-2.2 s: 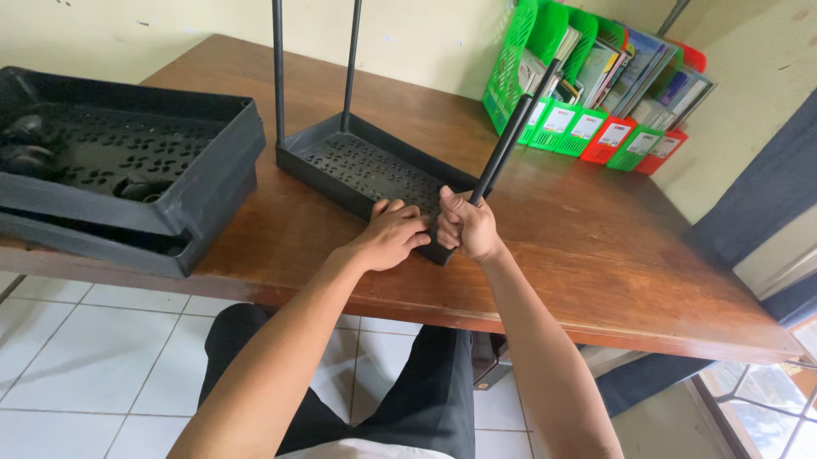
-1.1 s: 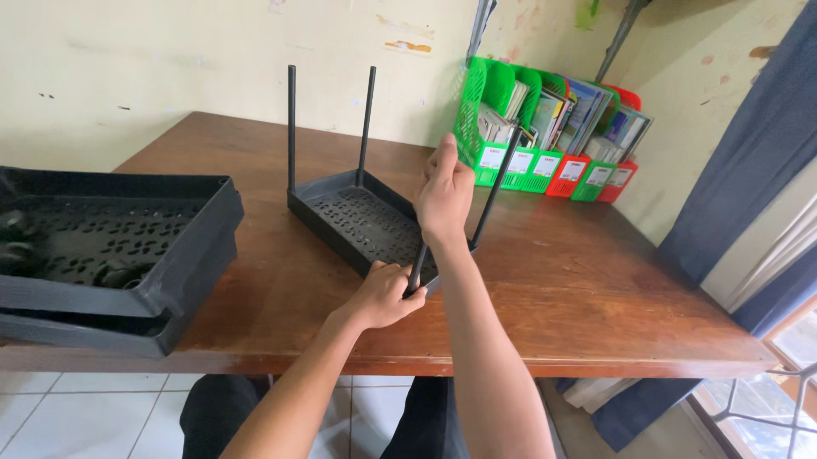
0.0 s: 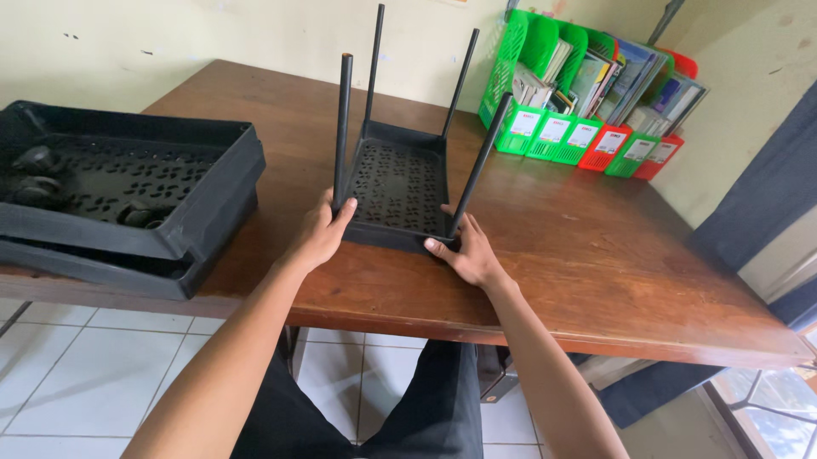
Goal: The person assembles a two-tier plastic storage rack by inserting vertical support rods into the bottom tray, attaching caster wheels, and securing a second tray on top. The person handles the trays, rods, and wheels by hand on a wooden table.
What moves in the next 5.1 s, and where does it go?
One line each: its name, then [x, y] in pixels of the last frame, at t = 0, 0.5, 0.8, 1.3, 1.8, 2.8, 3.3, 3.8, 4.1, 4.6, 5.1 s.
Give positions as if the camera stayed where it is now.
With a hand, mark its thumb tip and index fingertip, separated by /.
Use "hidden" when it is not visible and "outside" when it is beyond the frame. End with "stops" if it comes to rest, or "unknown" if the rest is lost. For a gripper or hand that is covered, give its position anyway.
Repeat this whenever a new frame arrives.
black perforated plastic tray: [397, 186] [399, 184] [410, 184] [410, 197] [409, 194] [406, 182] [397, 195] stops
black support rod: [342, 134] [316, 123] [301, 122] [287, 124] [298, 102] [314, 104] hidden hidden hidden hidden hidden
left hand: [351, 203]/[342, 197] [343, 196]/[335, 188] [337, 194]/[332, 198] [324, 197]/[307, 192] [363, 242]/[334, 198] [288, 126]/[280, 135] [298, 123]/[297, 124] [328, 166]/[319, 120] [327, 166]/[314, 117] [318, 170]/[313, 118] [292, 159]/[283, 104]
right hand: [431, 243]/[450, 206] [428, 250]/[452, 193] [440, 242]/[459, 198] [416, 255]/[406, 231] [394, 264]/[373, 235] [546, 182]/[518, 164] [534, 170]/[518, 171] [491, 166]/[496, 142] [487, 168]/[494, 143] [481, 165]/[496, 136] [424, 154]/[437, 121]

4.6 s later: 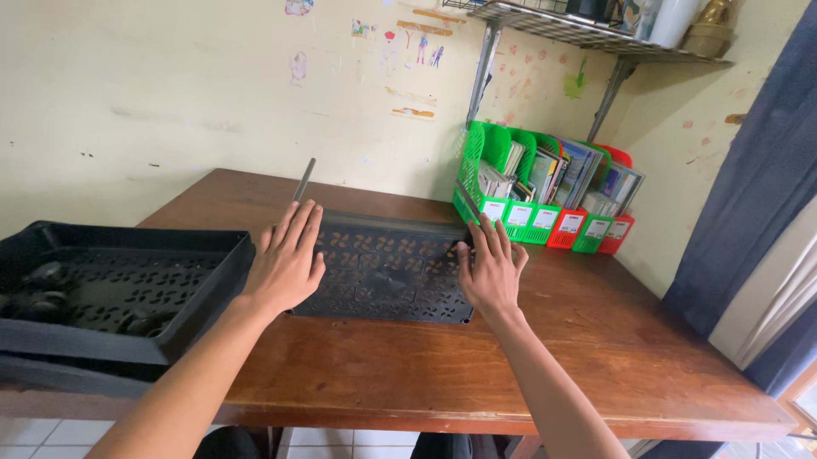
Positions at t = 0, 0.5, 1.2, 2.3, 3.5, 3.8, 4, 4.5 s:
black perforated plastic tray: [387, 272] [387, 272] [387, 272] [387, 272] [387, 272] [387, 272] [394, 265] [409, 265]
black caster wheel: [47, 275] [47, 275] hidden [53, 269] [310, 204] [392, 206] [440, 212] [475, 222]
left hand: [318, 255]/[315, 210] [295, 247]/[289, 201] [151, 253]/[129, 204] [39, 287]/[42, 282] [302, 219]/[303, 187] [359, 229]/[361, 194] [389, 230]/[390, 201] [441, 234]/[438, 232]
right hand: [463, 246]/[475, 220] [412, 239]/[423, 211] [168, 233]/[181, 218] [111, 273]/[71, 257] [313, 219]/[318, 186] [385, 214]/[395, 187] [426, 216]/[442, 190] [458, 221]/[470, 205]

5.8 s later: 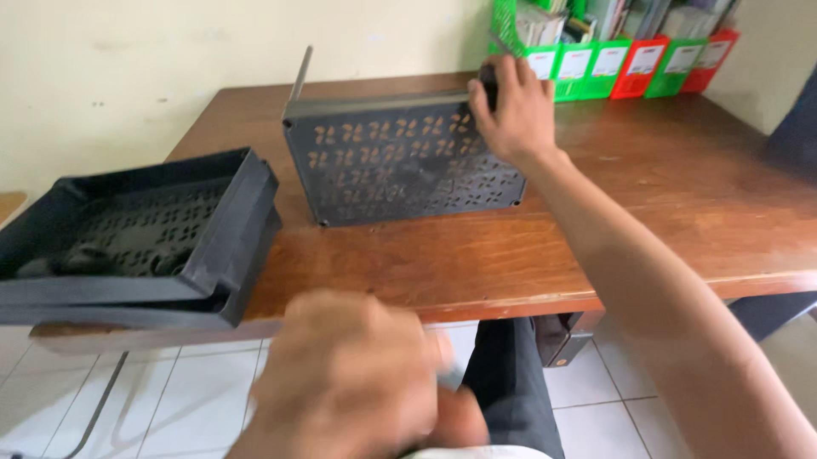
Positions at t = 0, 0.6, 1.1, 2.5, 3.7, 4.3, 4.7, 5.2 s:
black perforated plastic tray: [406, 159] [396, 168] [380, 165] [367, 165] [366, 162] [365, 165] [370, 164] [363, 166]
black caster wheel: [489, 83] [494, 85] [508, 83] [514, 128] [504, 118] [504, 118] [502, 113] [514, 112]
left hand: [405, 312]/[408, 328] [382, 130]/[373, 106] [472, 128]/[461, 83] [487, 127]/[501, 93] [472, 120]/[502, 89] stops
right hand: [476, 84]/[492, 62] [479, 90]/[493, 63] [491, 92]/[504, 60] [494, 140]/[521, 117] [489, 134]/[515, 115] [488, 131]/[518, 122] [514, 91]/[509, 119] [505, 143]/[483, 175]

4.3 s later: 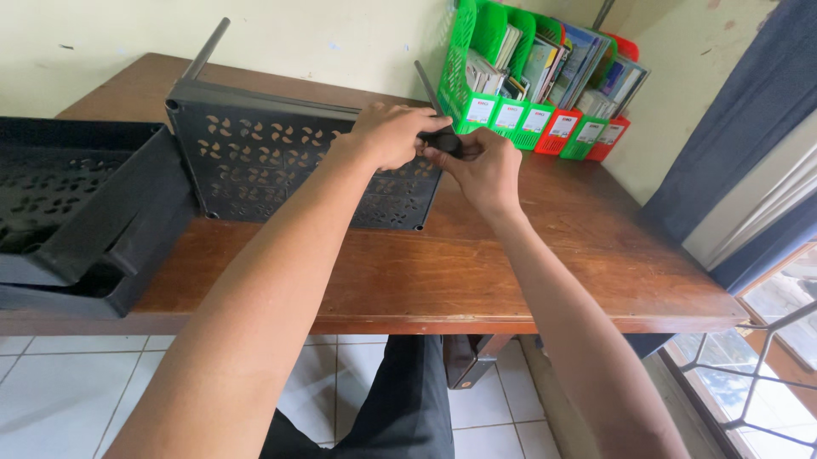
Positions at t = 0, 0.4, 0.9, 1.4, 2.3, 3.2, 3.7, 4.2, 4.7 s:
left hand: [417, 136]/[451, 115] [418, 138]/[449, 116] [420, 137]/[450, 112] [421, 141]/[441, 103] [433, 117]/[432, 104] [436, 117]/[432, 99] [416, 125]/[449, 106] [422, 130]/[447, 116] [420, 131]/[441, 119]
right hand: [433, 151]/[460, 149] [461, 121]/[452, 146] [446, 167]/[422, 193] [439, 150]/[455, 118] [443, 127]/[462, 139] [460, 119]/[457, 150] [458, 161]/[434, 141] [438, 130]/[464, 137] [442, 148]/[458, 126]

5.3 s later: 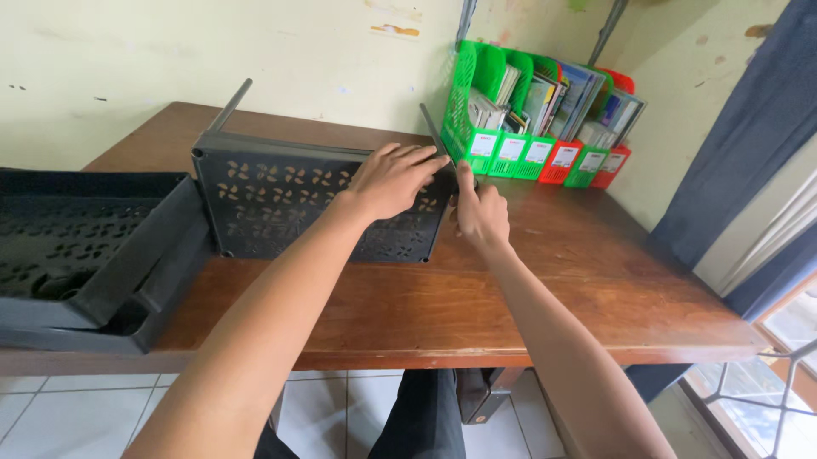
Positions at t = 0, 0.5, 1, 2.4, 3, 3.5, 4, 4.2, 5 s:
black perforated plastic tray: [325, 201] [341, 203] [360, 206] [383, 212] [383, 212] [383, 212] [383, 212] [383, 212] [365, 194]
black caster wheel: [454, 185] [455, 187] [477, 190] [484, 199] [484, 199] [484, 199] [484, 199] [484, 199] [483, 177]
black caster wheel: hidden hidden hidden hidden outside outside [164, 154] [265, 161] [406, 178]
left hand: [426, 186]/[444, 160] [312, 169]/[305, 136] [275, 194]/[250, 132] outside outside outside [151, 175]/[147, 140] [247, 180]/[248, 146] [284, 178]/[281, 132]
right hand: [462, 165]/[465, 199] [445, 192]/[460, 166] [465, 190]/[478, 170] outside outside outside [155, 173]/[154, 138] [259, 178]/[254, 142] [398, 181]/[399, 153]

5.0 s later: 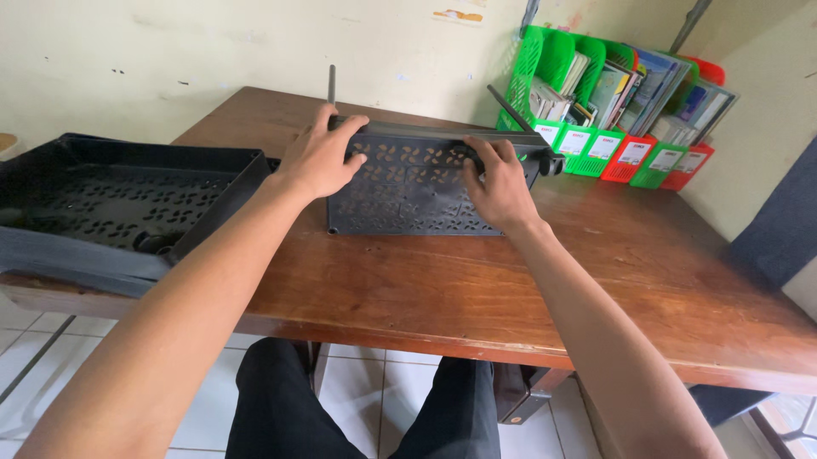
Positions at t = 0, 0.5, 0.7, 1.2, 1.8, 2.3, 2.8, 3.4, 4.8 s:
black perforated plastic tray: [428, 181] [433, 183] [436, 183] [454, 181] [463, 169] [460, 169] [462, 162] [465, 167] [466, 156]
black support rod: hidden hidden hidden [332, 168] [347, 174] [345, 176] [344, 175] [338, 173] [340, 180]
black caster wheel: [551, 164] [557, 156] [558, 155] [559, 149] [570, 145] [565, 142] [563, 137] [565, 147] [560, 128]
black caster wheel: [475, 163] [489, 158] [497, 188] [434, 242] [394, 248] [380, 237] [384, 235] [373, 238] [386, 233]
left hand: [360, 161]/[358, 119] [373, 145]/[349, 114] [365, 146]/[333, 136] [380, 172]/[359, 160] [365, 228]/[363, 193] [360, 233]/[356, 199] [373, 248]/[358, 199] [364, 223]/[363, 199] [371, 225]/[367, 199]
right hand: [467, 167]/[469, 140] [488, 173]/[496, 139] [495, 194]/[504, 172] [424, 250]/[434, 230] [381, 253]/[378, 228] [378, 251]/[386, 226] [396, 244]/[383, 225] [376, 253]/[370, 228] [371, 246]/[393, 231]

